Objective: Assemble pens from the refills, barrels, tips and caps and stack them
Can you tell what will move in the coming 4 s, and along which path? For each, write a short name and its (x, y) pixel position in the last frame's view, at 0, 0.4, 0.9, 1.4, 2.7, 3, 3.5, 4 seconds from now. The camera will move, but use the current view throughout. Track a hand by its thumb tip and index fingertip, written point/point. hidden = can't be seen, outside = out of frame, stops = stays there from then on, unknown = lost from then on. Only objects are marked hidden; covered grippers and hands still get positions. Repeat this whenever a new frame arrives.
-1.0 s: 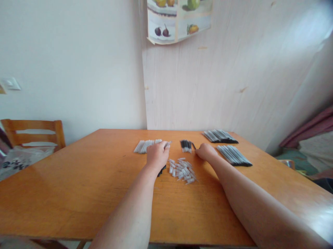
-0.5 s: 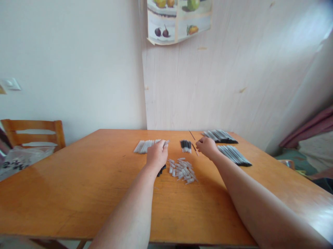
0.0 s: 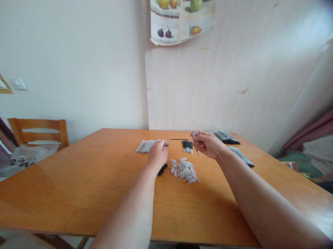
small black end cap: hidden hidden hidden hidden hidden hidden (167, 168) (174, 150)
left hand: (164, 147)/(168, 147) (163, 148)/(167, 147) (164, 149)/(168, 148) (167, 151)/(173, 152) (165, 147)/(169, 148) (162, 145)/(166, 144) (163, 145)/(166, 145) (165, 146)/(169, 147)
right hand: (194, 139)/(194, 137) (194, 141)/(194, 137) (194, 141)/(194, 137) (193, 140)/(194, 137) (187, 152)/(186, 152) (179, 158)/(176, 158) (170, 168)/(168, 168) (175, 153)/(175, 152)

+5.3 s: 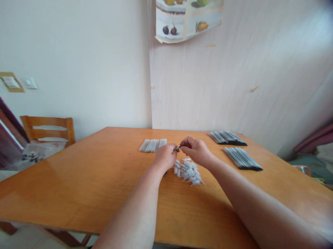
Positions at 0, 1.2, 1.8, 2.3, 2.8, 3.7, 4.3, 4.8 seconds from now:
translucent pen barrel: (175, 149) (177, 149) (173, 144) stops
small black end cap: (180, 147) (182, 147) (169, 135) hidden hidden hidden hidden hidden
left hand: (175, 151)/(179, 152) (178, 152)/(182, 154) (177, 146)/(181, 139) (170, 136)/(167, 139) (170, 136)/(168, 139) (170, 138)/(168, 140) (166, 138)/(166, 137) (167, 137)/(166, 136)
right hand: (183, 149)/(181, 148) (183, 141)/(185, 153) (174, 152)/(176, 154) (175, 153)/(178, 155) (176, 152)/(178, 158) (174, 152)/(176, 156) (174, 152)/(177, 153) (178, 149)/(178, 156)

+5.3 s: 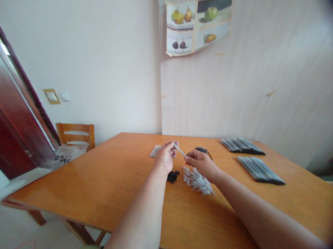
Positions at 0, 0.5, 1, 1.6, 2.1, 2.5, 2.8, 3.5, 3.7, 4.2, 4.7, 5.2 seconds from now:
translucent pen barrel: (180, 151) (181, 150) (184, 149) (171, 145) (171, 146) (170, 146) (170, 145) (174, 147) stops
small black end cap: hidden hidden (178, 139) (162, 137) (161, 137) (161, 138) (160, 138) (164, 139) stops
clear pen cap: hidden hidden hidden hidden (186, 169) (186, 168) (185, 159) (184, 155) (185, 154) stops
left hand: (174, 143)/(174, 144) (174, 143)/(174, 142) (183, 146)/(183, 147) (173, 144)/(172, 145) (173, 144)/(172, 145) (172, 144)/(171, 146) (172, 143)/(170, 145) (175, 145)/(175, 146) (178, 146)/(176, 147) (181, 146)/(179, 149) stops
right hand: (185, 158)/(187, 161) (187, 158)/(189, 164) (189, 154)/(190, 159) (190, 161)/(188, 162) (187, 168)/(190, 169) (187, 166)/(190, 169) (187, 159)/(188, 160) (187, 158)/(187, 158) (187, 157)/(188, 158) (189, 155)/(189, 157) stops

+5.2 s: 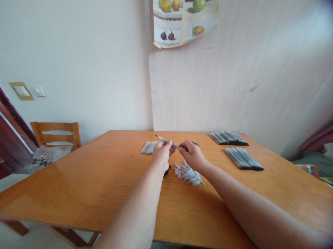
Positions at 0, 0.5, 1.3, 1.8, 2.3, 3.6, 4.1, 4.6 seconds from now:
translucent pen barrel: (167, 142) (170, 139) (181, 148) (215, 141) (261, 152) (252, 156) (253, 156) (255, 157)
small black end cap: (156, 136) (166, 129) hidden hidden hidden hidden hidden hidden
clear pen cap: (177, 147) (175, 150) (195, 140) (206, 135) (252, 146) hidden hidden hidden
left hand: (173, 141)/(170, 143) (175, 142)/(174, 140) (177, 149)/(180, 147) (178, 147)/(178, 140) (178, 147)/(176, 142) (177, 147)/(175, 142) (177, 147)/(175, 143) (174, 145)/(172, 142)
right hand: (180, 149)/(180, 150) (185, 143)/(184, 144) (188, 149)/(192, 154) (227, 149)/(227, 153) (268, 160)/(268, 163) (264, 164)/(259, 163) (267, 163)/(261, 163) (269, 158)/(264, 159)

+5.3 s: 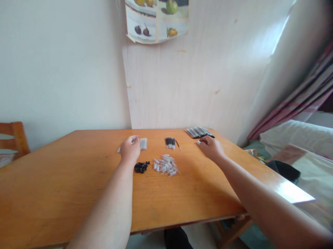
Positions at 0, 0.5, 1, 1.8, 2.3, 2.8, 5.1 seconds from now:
left hand: (138, 140)/(139, 138) (129, 141)/(129, 140) (128, 141)/(128, 141) (129, 141)/(129, 141) (130, 141)/(129, 142) (134, 140)/(133, 141) (150, 141)/(151, 143)
right hand: (201, 144)/(200, 142) (164, 148)/(163, 150) (149, 148)/(151, 149) (147, 148)/(151, 147) (151, 147)/(154, 148) unknown

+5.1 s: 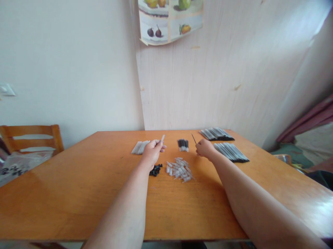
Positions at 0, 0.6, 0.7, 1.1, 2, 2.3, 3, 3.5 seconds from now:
translucent pen barrel: (161, 142) (163, 147) (165, 147) (169, 148) (171, 153) (172, 151) (166, 147) (160, 144)
black ink refill: (195, 141) (184, 134) (184, 133) (185, 135) (186, 139) (181, 143) hidden hidden
left hand: (163, 142)/(164, 144) (167, 144)/(166, 144) (169, 146)/(169, 146) (172, 150)/(172, 150) (175, 154)/(175, 155) (175, 153)/(175, 154) (169, 148)/(169, 149) (163, 144)/(163, 144)
right hand: (197, 147)/(196, 149) (193, 129)/(190, 130) (195, 127)/(192, 129) (195, 127)/(193, 130) (193, 129)/(196, 130) (185, 134)/(187, 136) (180, 143)/(179, 146) (165, 165)/(162, 165)

